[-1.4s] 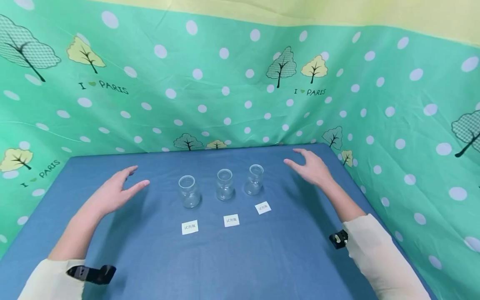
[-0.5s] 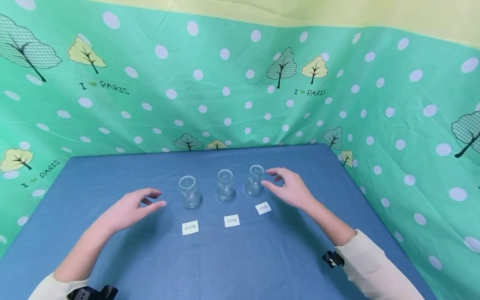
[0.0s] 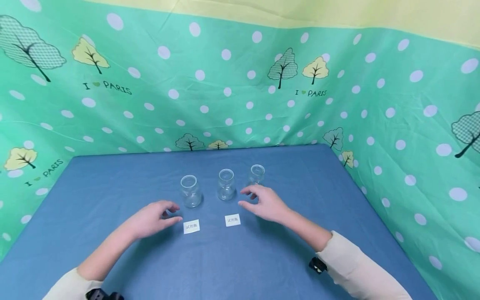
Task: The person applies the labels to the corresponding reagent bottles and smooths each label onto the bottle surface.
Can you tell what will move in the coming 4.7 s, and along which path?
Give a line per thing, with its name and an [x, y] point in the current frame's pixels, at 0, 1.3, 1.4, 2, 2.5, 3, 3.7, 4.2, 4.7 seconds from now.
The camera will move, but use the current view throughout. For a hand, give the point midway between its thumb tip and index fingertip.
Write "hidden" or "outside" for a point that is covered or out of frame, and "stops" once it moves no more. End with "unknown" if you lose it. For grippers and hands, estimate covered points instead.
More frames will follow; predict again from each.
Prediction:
white printed label: [191, 226] [191, 226] [191, 226] [191, 226] [191, 225] [190, 225] [191, 221] [199, 217] [204, 214]
left hand: [176, 217] [180, 230] [180, 230] [180, 230] [181, 231] [180, 230] [182, 230] [187, 229] [192, 225]
right hand: [236, 200] [193, 226] [193, 225] [192, 226] [192, 226] [192, 225] [192, 220] [200, 215] [206, 212]

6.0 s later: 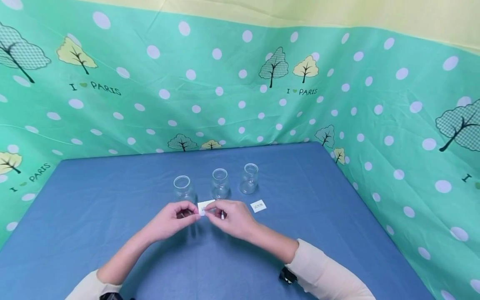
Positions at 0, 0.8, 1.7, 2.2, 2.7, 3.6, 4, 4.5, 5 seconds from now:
white printed label: [205, 207] [204, 211] [206, 209] [208, 209] [209, 206] [212, 204] stops
blank label backing paper: hidden hidden hidden hidden [204, 210] [201, 212] [201, 213] [197, 216] [193, 220]
left hand: [195, 219] [201, 218] [202, 217] [200, 215] [196, 218] [190, 221] [188, 223] [185, 226] [183, 230]
right hand: [202, 214] [202, 217] [205, 215] [209, 212] [212, 209] [217, 205] [219, 203] stops

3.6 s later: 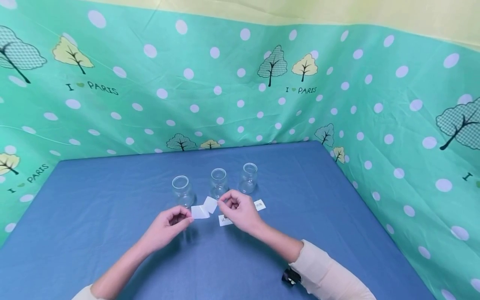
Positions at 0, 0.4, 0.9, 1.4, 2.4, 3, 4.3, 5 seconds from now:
blank label backing paper: [199, 212] [199, 213] [195, 216] [191, 221] [188, 226] stops
left hand: [188, 222] [186, 223] [183, 227] [181, 230] [175, 238] [175, 239] [189, 222] [198, 217]

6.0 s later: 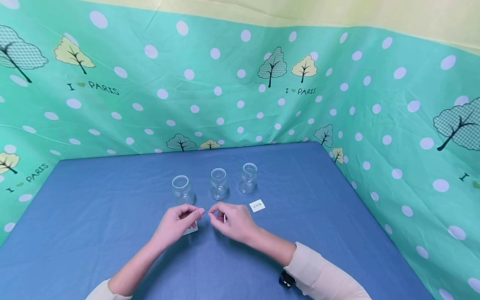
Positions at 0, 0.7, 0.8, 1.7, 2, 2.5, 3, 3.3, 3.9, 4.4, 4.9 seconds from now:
white printed label: [207, 211] [207, 209] [207, 209] [203, 211] [201, 211] [196, 211] [191, 208] [187, 205] [185, 203] stops
left hand: [199, 215] [199, 216] [199, 216] [192, 217] [191, 217] [187, 215] [181, 211] [177, 209] [174, 207] stops
right hand: [206, 216] [203, 220] [203, 221] [209, 210] [205, 209] [199, 210] [194, 208] [191, 206] [187, 202] stops

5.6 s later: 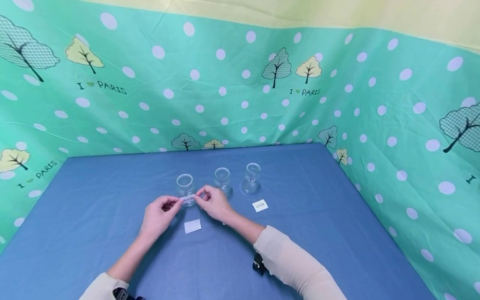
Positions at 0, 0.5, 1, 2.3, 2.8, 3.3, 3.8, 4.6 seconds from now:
left hand: [177, 203] [176, 203] [176, 202] [174, 198] [173, 198] [173, 204] [187, 214] [210, 219]
right hand: [190, 199] [190, 199] [192, 196] [189, 191] [191, 190] [197, 196] [213, 205] [231, 213]

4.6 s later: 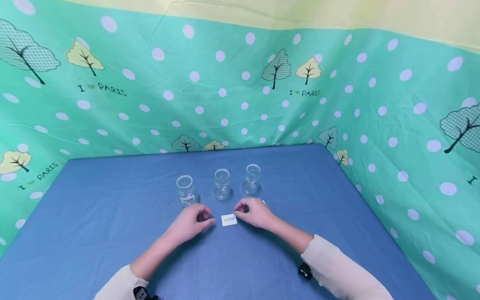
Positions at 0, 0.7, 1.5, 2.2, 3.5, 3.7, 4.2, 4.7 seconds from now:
white printed label: [229, 220] [228, 220] [228, 219] [231, 212] [228, 205] [228, 205] [226, 204] [224, 208]
left hand: [210, 221] [218, 224] [218, 224] [218, 219] [219, 215] stops

